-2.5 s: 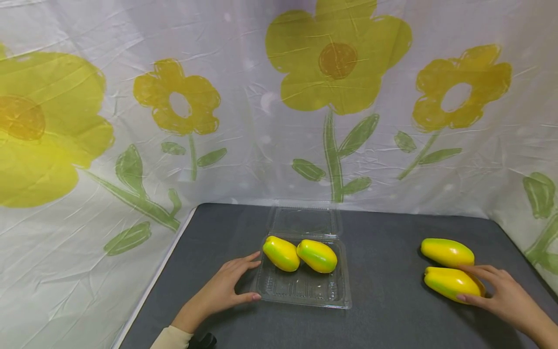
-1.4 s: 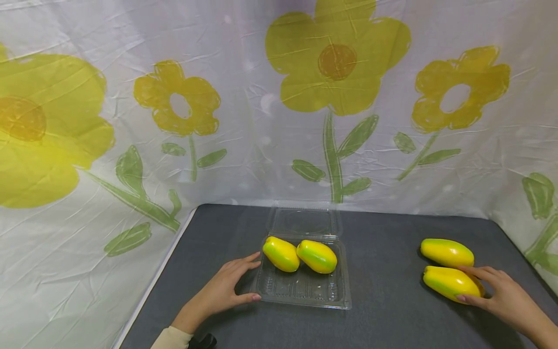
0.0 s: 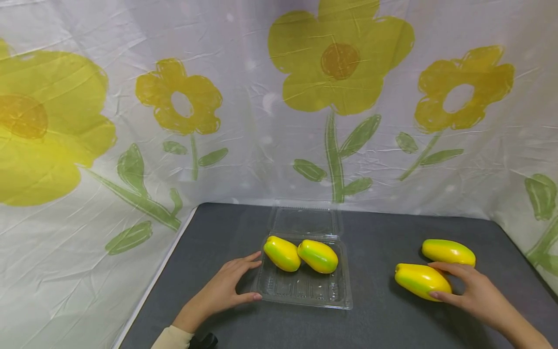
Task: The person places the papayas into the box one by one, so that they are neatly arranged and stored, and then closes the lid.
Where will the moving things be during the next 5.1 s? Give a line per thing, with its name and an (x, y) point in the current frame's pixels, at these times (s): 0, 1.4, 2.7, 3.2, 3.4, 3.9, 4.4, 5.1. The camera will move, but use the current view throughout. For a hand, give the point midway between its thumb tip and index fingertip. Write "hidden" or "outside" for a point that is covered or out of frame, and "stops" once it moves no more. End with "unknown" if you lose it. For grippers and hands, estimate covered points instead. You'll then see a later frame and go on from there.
yellow-green papaya: (423, 282) (378, 273) (345, 267) (330, 266) (324, 268) (313, 272) (303, 277) (292, 279)
right hand: (421, 279) (377, 269) (344, 263) (330, 264) (324, 265) (313, 270) (304, 274) (293, 276)

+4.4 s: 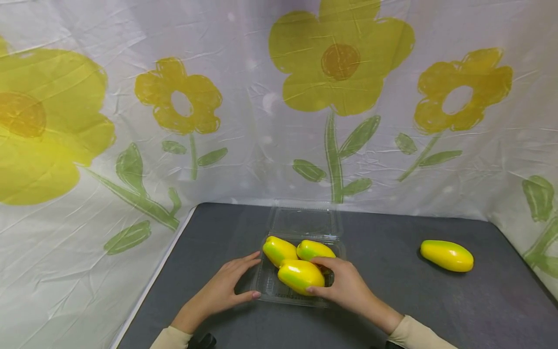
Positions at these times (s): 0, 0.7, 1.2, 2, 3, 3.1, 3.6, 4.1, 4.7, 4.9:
yellow-green papaya: (302, 277) (291, 279) (284, 279) (277, 280) stops
right hand: (303, 274) (292, 276) (285, 277) (278, 279) (279, 279) (280, 279) (289, 275) (319, 264) (379, 248) (397, 245)

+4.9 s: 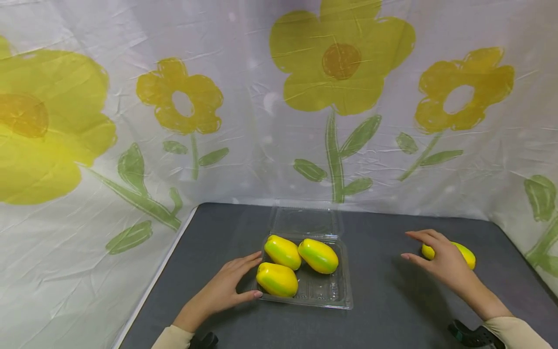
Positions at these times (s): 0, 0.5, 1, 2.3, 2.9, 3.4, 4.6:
yellow-green papaya: (449, 255) (449, 255) (449, 255) (447, 255) (447, 254) (440, 253) (410, 247)
right hand: (398, 244) (425, 242) (438, 244) (445, 251) (445, 251) (439, 251) (407, 245)

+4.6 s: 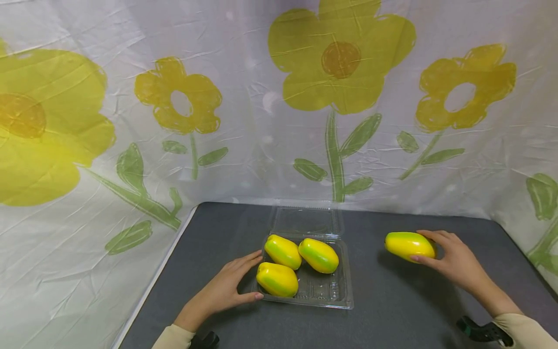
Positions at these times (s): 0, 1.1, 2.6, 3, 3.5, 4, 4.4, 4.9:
yellow-green papaya: (411, 247) (375, 250) (328, 268) (321, 275) (318, 280) stops
right hand: (408, 244) (372, 247) (327, 266) (319, 273) (317, 278) stops

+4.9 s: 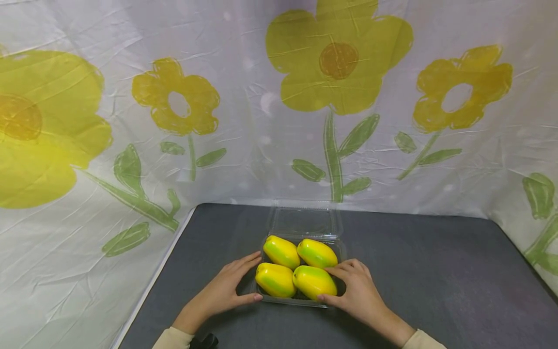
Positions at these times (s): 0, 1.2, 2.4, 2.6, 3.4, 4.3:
right hand: (315, 283) (330, 253) (338, 220) (337, 222) (335, 220) (342, 210)

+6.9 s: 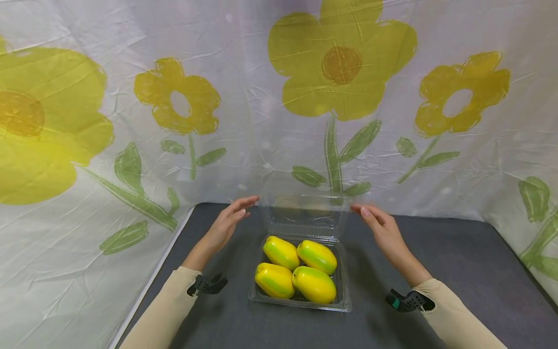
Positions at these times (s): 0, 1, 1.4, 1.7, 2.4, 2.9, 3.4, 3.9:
clear plastic box with hinged lid: (303, 252) (302, 265) (301, 268) stops
left hand: (247, 205) (245, 240) (249, 251) (251, 259) (254, 270) stops
right hand: (351, 208) (350, 245) (344, 257) (341, 266) (339, 278) (338, 280) stops

